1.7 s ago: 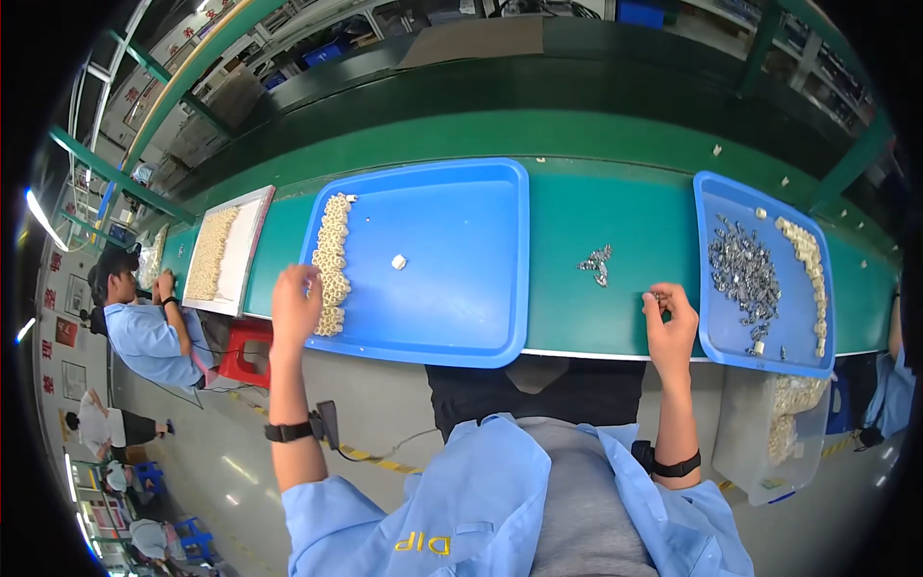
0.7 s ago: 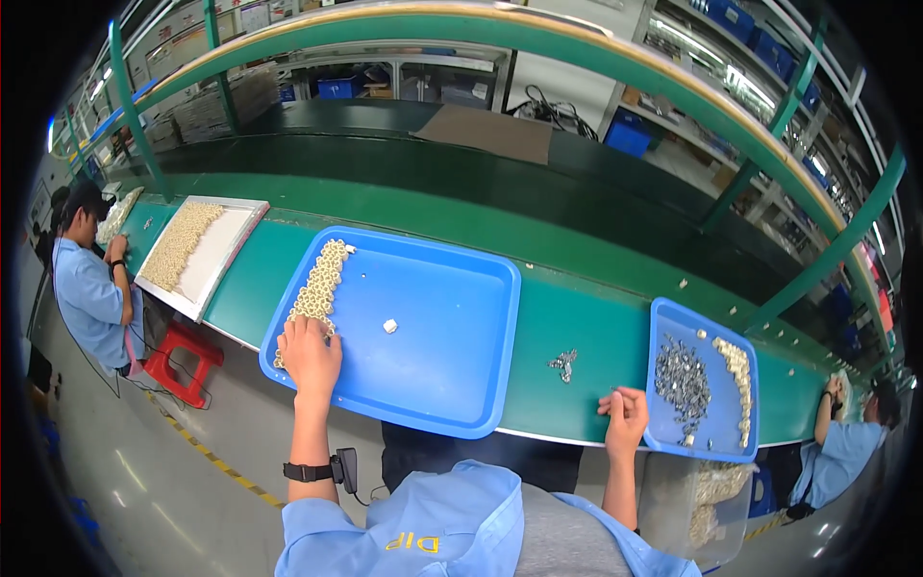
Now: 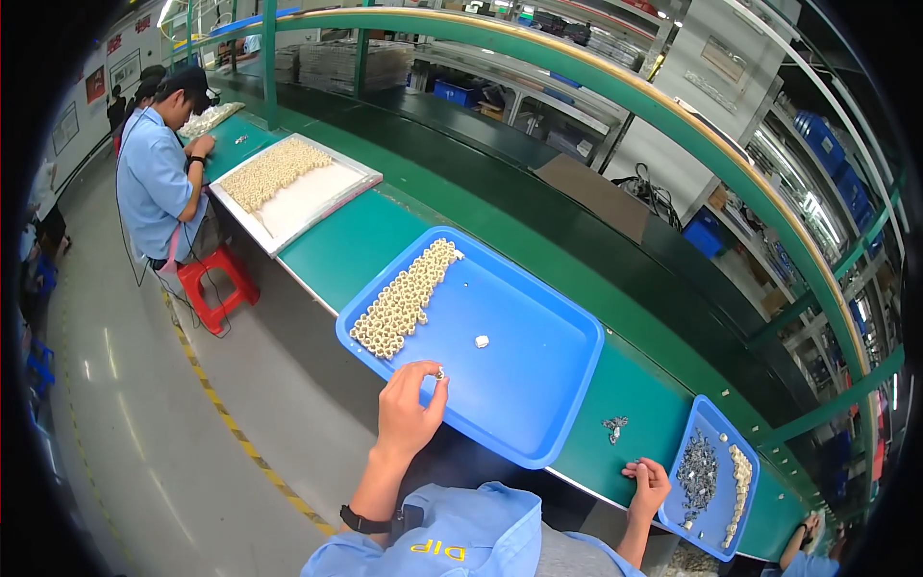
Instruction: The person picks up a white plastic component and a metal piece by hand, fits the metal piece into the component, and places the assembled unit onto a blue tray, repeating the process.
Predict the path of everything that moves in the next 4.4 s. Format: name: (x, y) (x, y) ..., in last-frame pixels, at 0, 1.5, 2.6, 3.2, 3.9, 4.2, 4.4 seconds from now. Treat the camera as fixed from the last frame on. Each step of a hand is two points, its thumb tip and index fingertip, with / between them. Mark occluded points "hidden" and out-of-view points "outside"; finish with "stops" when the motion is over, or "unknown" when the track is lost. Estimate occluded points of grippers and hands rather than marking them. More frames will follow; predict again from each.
white plastic component: (440, 374) (546, 429) (546, 398) (635, 329) (664, 352) stops
small metal clip: hidden (597, 429) (560, 397) (646, 329) hidden hidden hidden
left hand: (442, 381)/(435, 372) (552, 437)/(561, 414) (557, 401)/(566, 385) (643, 333)/(643, 328) (511, 270)/(512, 265) (424, 282)/(425, 272) (428, 282)/(430, 270)
right hand: (642, 464)/(642, 459) (596, 450)/(611, 441) (586, 448)/(604, 416) (603, 452)/(611, 444) (623, 457)/(628, 454) stops

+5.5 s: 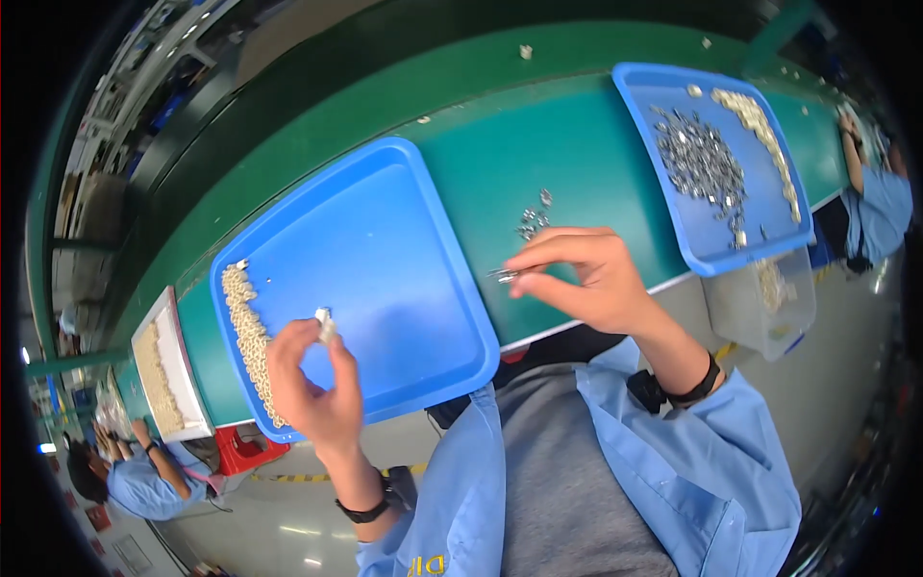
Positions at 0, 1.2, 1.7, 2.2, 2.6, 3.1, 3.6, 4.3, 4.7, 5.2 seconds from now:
white plastic component: (326, 327) (443, 386) (454, 384) (455, 242) (457, 143) (503, 53) (537, 42) stops
white plastic component: hidden hidden hidden hidden hidden hidden hidden (228, 308) (415, 303) (524, 353)
small metal clip: (503, 274) (442, 389) (456, 387) (439, 238) (432, 154) (496, 59) hidden hidden hidden hidden
small metal clip: hidden hidden hidden hidden hidden hidden (564, 220) (547, 224) (550, 286) (551, 350)
left hand: (327, 333)/(311, 320) (443, 377)/(426, 372) (452, 377)/(435, 370) (453, 366)/(435, 362) (435, 160)/(424, 145) (501, 65)/(488, 61) (304, 199)/(299, 189) (241, 306)/(230, 302) (384, 318)/(378, 293) (510, 360)/(500, 328)
right hand: (528, 282)/(512, 269) (483, 386)/(467, 382) (500, 381)/(481, 380) (485, 388)/(467, 371) (563, 228)/(558, 193) (557, 237)/(559, 231) (568, 225)/(564, 214) (571, 229)/(567, 216) (559, 287)/(549, 265) (552, 368)/(558, 345)

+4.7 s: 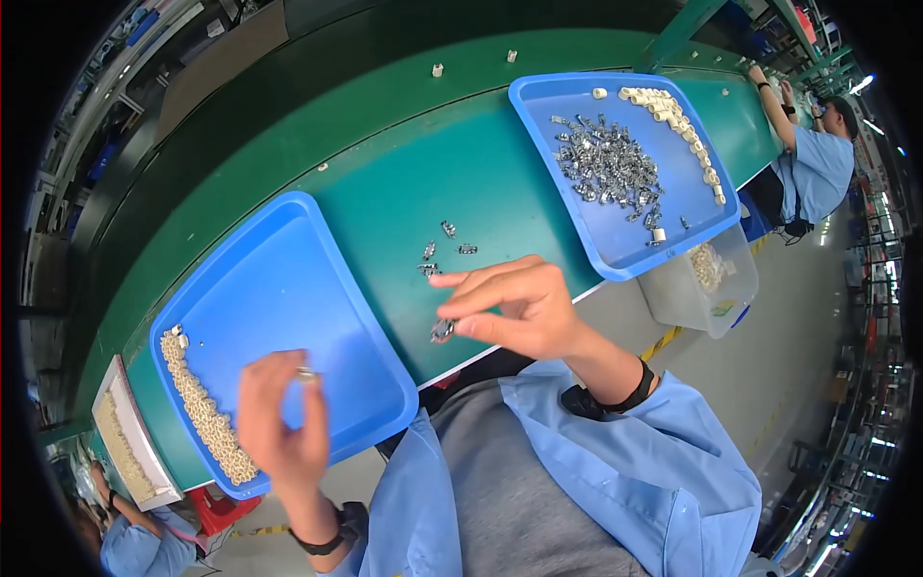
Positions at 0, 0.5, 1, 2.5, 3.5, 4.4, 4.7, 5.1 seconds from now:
white plastic component: (306, 375) (407, 409) (413, 413) (386, 107) (433, 69) stops
white plastic component: hidden hidden hidden hidden (165, 356) (187, 345) (282, 400) (350, 444)
small metal clip: (443, 330) (440, 401) (432, 414) (380, 113) hidden hidden hidden hidden
small metal clip: (448, 229) (448, 229) (448, 229) (448, 229) (451, 237) (452, 234) (400, 286) (358, 447)
left hand: (299, 379)/(287, 358) (418, 405)/(394, 382) (414, 409)/(392, 387) (379, 118)/(375, 112) (177, 332)/(172, 323) (192, 355)/(186, 351) (285, 398)/(273, 387) (350, 452)/(352, 419)
right hand: (453, 328)/(438, 310) (446, 415)/(443, 397) (446, 433)/(447, 408) (447, 251)/(446, 225) (464, 239)/(456, 231) (465, 234)/(456, 225) (425, 284)/(410, 275) (394, 424)/(376, 428)

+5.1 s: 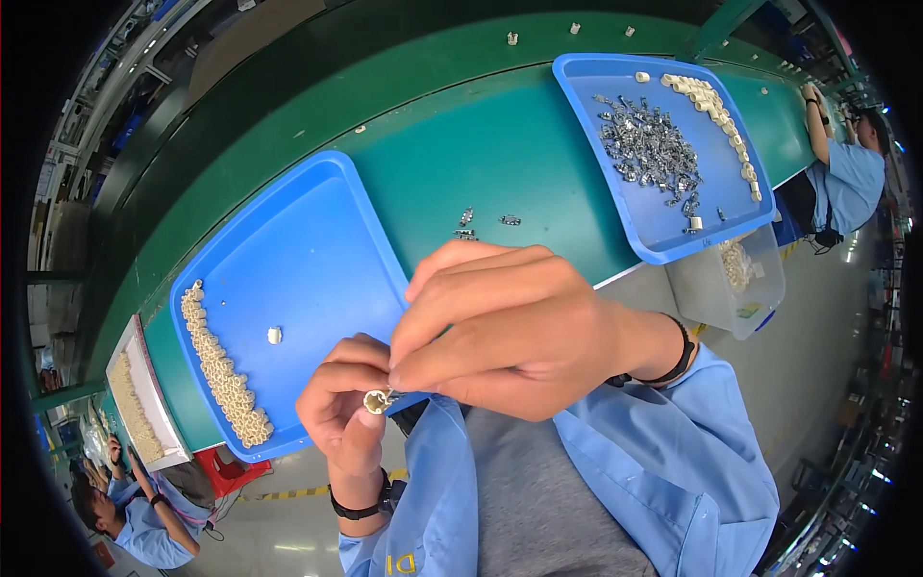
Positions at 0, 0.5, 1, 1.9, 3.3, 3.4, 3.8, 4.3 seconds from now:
white plastic component: (375, 401) (389, 414) (390, 402) (401, 384) (417, 377) (421, 380) (435, 385) (435, 389)
small metal clip: (392, 395) (401, 411) hidden hidden hidden hidden (459, 382) (465, 391)
left hand: (374, 410)/(380, 375) (376, 418)/(398, 391) (380, 407)/(403, 380) (399, 393)/(412, 360) (408, 387)/(421, 354) (414, 389)/(425, 359) (431, 391)/(436, 365) (417, 392)/(430, 369)
right hand: (428, 379)/(410, 380) (453, 398)/(448, 391) (446, 398)/(461, 391) (458, 379)/(487, 373) (472, 386)/(466, 379) (473, 383)/(464, 382) (482, 384)/(482, 384) (472, 386)/(481, 371)

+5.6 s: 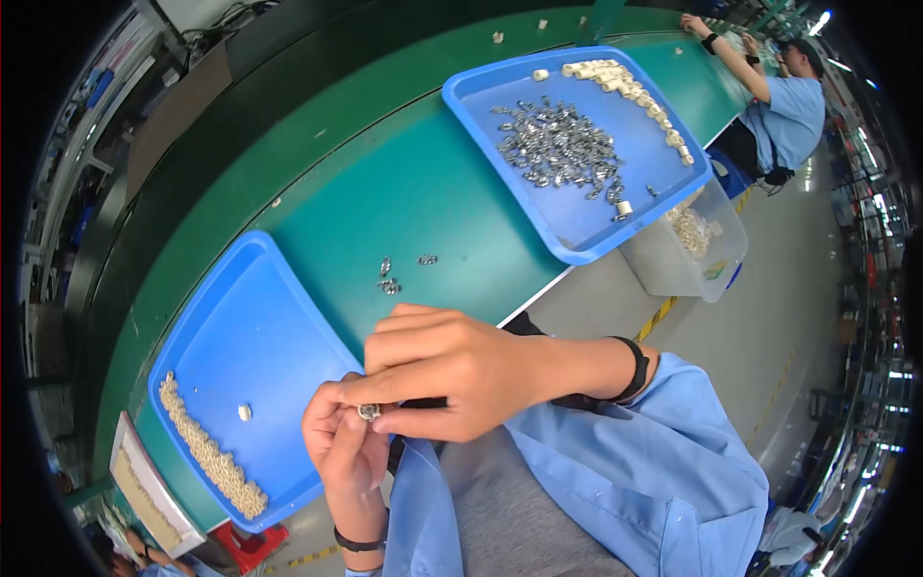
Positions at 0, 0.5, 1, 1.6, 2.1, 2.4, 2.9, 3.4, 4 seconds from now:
left hand: (347, 412)/(356, 376) (312, 399)/(308, 378) (295, 435)/(292, 424) (245, 413)/(233, 403) (196, 394)/(191, 390) (197, 390)/(194, 386) (210, 400)/(209, 397) (173, 391)/(170, 392) (167, 388)/(165, 393)
right hand: (379, 410)/(359, 394) (377, 67)/(378, 59) (460, 46)/(460, 26) (425, 271)/(409, 231) (433, 268)/(418, 244) (435, 267)/(421, 245) (435, 268)/(423, 249) (435, 262)/(422, 242) (435, 275)/(431, 270)

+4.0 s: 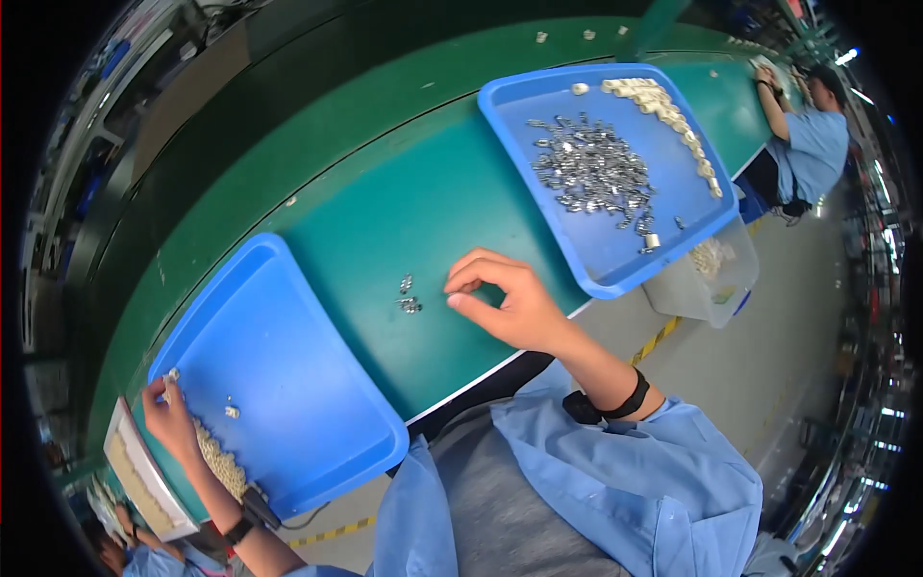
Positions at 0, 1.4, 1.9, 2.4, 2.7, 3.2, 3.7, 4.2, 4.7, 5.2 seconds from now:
white plastic component: (172, 376) (390, 442) (397, 444) (397, 442) (399, 445) (407, 446) (424, 449) (433, 457) (361, 263) (333, 143)
small metal clip: (447, 294) (402, 455) (409, 459) (408, 457) (408, 460) (414, 461) (431, 460) (439, 470) (359, 249) (335, 142)
left hand: (169, 380)/(166, 384) (392, 436)/(372, 439) (396, 435)/(381, 442) (401, 436)/(380, 438) (402, 440)/(382, 442) (411, 440)/(395, 444) (422, 446)/(407, 441) (431, 447)/(419, 453) (422, 406)/(402, 399) (336, 152)/(323, 147)
right hand: (459, 298)/(456, 293) (427, 453)/(412, 436) (436, 460)/(431, 439) (448, 456)/(431, 447) (450, 458)/(431, 456) (459, 462)/(445, 461) (479, 462)/(462, 459) (479, 473)/(460, 470) (436, 422)/(415, 409) (426, 309)/(419, 288)

